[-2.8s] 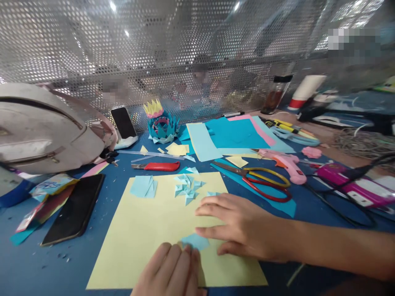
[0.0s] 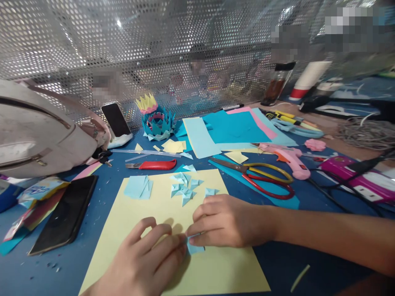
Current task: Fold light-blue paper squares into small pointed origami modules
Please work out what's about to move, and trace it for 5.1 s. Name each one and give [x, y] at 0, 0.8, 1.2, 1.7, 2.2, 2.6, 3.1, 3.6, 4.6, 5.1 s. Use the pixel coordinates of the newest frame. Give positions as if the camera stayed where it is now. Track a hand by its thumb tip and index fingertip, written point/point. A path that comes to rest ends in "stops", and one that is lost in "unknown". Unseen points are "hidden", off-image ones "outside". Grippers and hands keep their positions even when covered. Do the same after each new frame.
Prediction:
small light-blue paper square: [195, 246] [195, 247] [191, 245] [178, 251] [192, 247] [186, 244] [185, 239] [186, 243] stops
left hand: [180, 250]/[186, 248] [181, 259]/[189, 250] [182, 258]/[181, 257] [174, 261]/[185, 261] [173, 262]/[189, 259] [182, 249]/[181, 238] [167, 238]/[182, 248] [178, 230]/[175, 216] [179, 243]/[186, 244] [183, 245]/[184, 250]
right hand: [199, 241]/[190, 242] [200, 240]/[190, 242] [201, 245]/[203, 242] [182, 261]/[174, 247] [207, 249]/[200, 238] [188, 251]/[192, 236] [184, 242]/[191, 235] [189, 243]/[176, 222] [195, 239]/[190, 239] [196, 238]/[190, 240]

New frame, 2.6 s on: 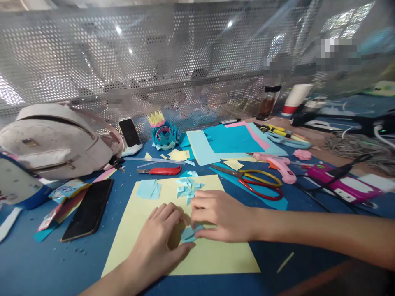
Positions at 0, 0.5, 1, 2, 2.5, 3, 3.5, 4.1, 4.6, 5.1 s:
small light-blue paper square: [191, 234] [190, 224] [191, 230] [189, 230] [189, 231] [190, 230] [186, 235] [188, 234] [191, 235] [192, 231]
left hand: [187, 239]/[186, 228] [176, 224]/[187, 232] [184, 220]/[181, 209] [185, 229]/[191, 232] [188, 232]/[189, 237] [178, 242]/[194, 237] [166, 252]/[186, 247] [170, 252]/[192, 247] [177, 231]/[182, 219] [181, 222]/[178, 232]
right hand: [192, 238]/[195, 227] [189, 224]/[195, 222] [193, 230]/[182, 214] [198, 227]/[194, 229] [199, 226]/[194, 230] [212, 234]/[201, 224] [191, 256]/[173, 225] [211, 263]/[184, 224] [186, 231]/[189, 223] [196, 226]/[204, 225]

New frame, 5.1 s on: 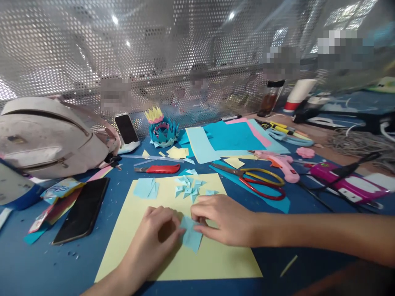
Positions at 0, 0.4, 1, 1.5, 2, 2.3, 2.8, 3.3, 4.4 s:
small light-blue paper square: [191, 234] [196, 238] [193, 236] [193, 238] [194, 233] [192, 237] [188, 234] [196, 239] [187, 220]
left hand: [180, 224]/[176, 234] [184, 232]/[195, 237] [193, 236]/[195, 240] [193, 242]/[194, 243] [192, 249]/[198, 244] [184, 256]/[199, 243] [180, 265]/[197, 244] [184, 255]/[199, 243] [171, 214]/[176, 212]
right hand: [196, 228]/[203, 227] [202, 221]/[193, 232] [202, 226]/[193, 233] [204, 227]/[193, 234] [212, 219]/[202, 223] [207, 226]/[193, 231] [193, 234]/[176, 249] [206, 241]/[193, 231] [190, 219]/[184, 211]

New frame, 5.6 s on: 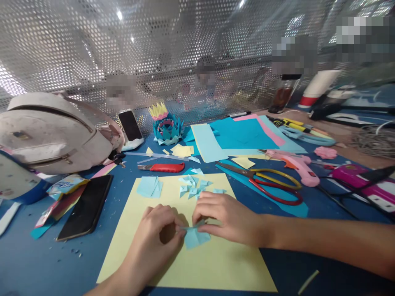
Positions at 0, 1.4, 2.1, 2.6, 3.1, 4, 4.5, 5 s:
small light-blue paper square: [196, 237] [197, 240] [195, 240] [189, 227] [193, 234] [191, 232] [204, 242] [202, 240]
left hand: [178, 227]/[182, 234] [183, 233]/[192, 236] [175, 234]/[188, 232] [187, 231]/[188, 227] [189, 230]/[191, 222] [181, 219]/[183, 216] [189, 238]/[198, 239] [185, 241]/[196, 239]
right hand: [195, 230]/[196, 227] [204, 235]/[196, 233] [198, 258]/[204, 229] [196, 220]/[204, 228] [197, 219]/[204, 227] [196, 228]/[211, 231] [204, 226]/[214, 228] [198, 227]/[198, 230]

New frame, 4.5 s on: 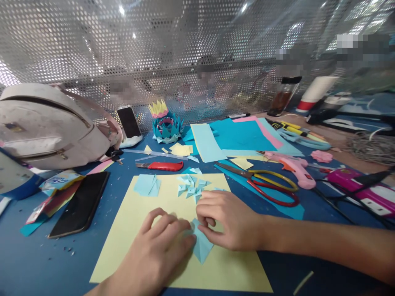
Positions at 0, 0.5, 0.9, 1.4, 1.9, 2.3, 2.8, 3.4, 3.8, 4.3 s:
left hand: [186, 238]/[196, 238] [182, 240]/[193, 238] [182, 235]/[191, 238] [183, 241]/[190, 236] [185, 241]/[193, 235] [185, 242]/[194, 236] [187, 238]/[199, 231] [187, 237]/[198, 231] [186, 242]/[197, 234] [192, 244]/[197, 237]
right hand: [202, 225]/[212, 227] [196, 226]/[196, 229] [197, 229]/[196, 229] [196, 231]/[196, 231] [199, 235]/[196, 234] [201, 238]/[198, 236] [202, 214]/[209, 234] [199, 224]/[209, 232] [207, 229]/[225, 233] [209, 232]/[202, 232]

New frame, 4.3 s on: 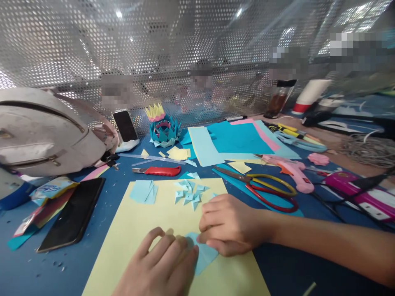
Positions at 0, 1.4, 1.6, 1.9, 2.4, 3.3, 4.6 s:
small light-blue paper square: [202, 253] [199, 245] stops
left hand: [189, 257]/[194, 248] [181, 255]/[196, 247] [180, 261]/[190, 247] [180, 259]/[193, 248] [182, 262]/[191, 246] [185, 254]/[187, 253] [182, 255]/[191, 246]
right hand: [206, 243]/[199, 243] [202, 233]/[207, 235] [202, 229]/[213, 234] [203, 229]/[212, 235] [201, 230]/[210, 234] [203, 230]/[211, 234] [199, 230]/[199, 226]

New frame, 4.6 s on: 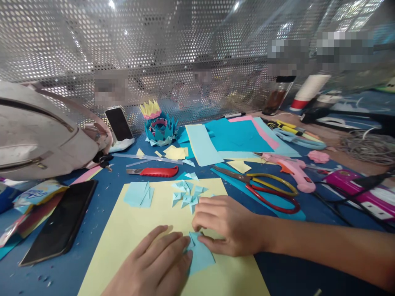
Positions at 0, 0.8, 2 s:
left hand: [179, 265]/[190, 254] [177, 265]/[190, 256] [182, 276]/[191, 263]
right hand: [197, 236]/[198, 231] [196, 233]/[195, 233] [194, 248]/[193, 228]

